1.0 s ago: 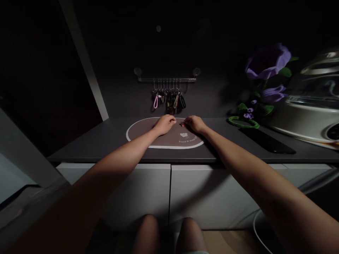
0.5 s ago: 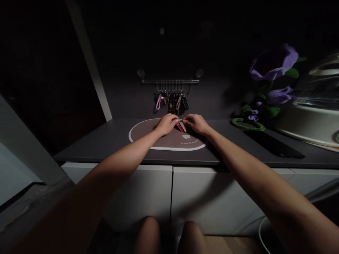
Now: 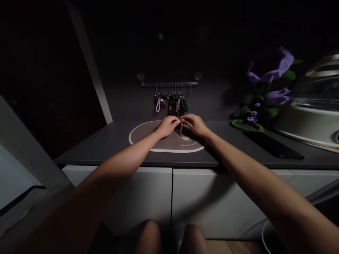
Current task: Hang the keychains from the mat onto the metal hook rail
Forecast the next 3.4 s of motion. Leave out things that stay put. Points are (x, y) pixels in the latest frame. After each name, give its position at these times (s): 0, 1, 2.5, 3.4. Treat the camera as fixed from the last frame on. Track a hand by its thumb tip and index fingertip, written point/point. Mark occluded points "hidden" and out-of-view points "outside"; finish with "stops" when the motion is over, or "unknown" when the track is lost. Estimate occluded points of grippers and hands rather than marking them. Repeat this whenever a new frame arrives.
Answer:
keychain with red tag: (181, 127) (186, 114) (191, 102) (191, 97)
left hand: (180, 121)/(180, 123) (179, 119)/(180, 118) (176, 123)/(173, 112) (165, 137)/(155, 108)
right hand: (181, 120)/(179, 119) (187, 108)/(188, 110) (188, 102)/(188, 101) (183, 133)/(199, 108)

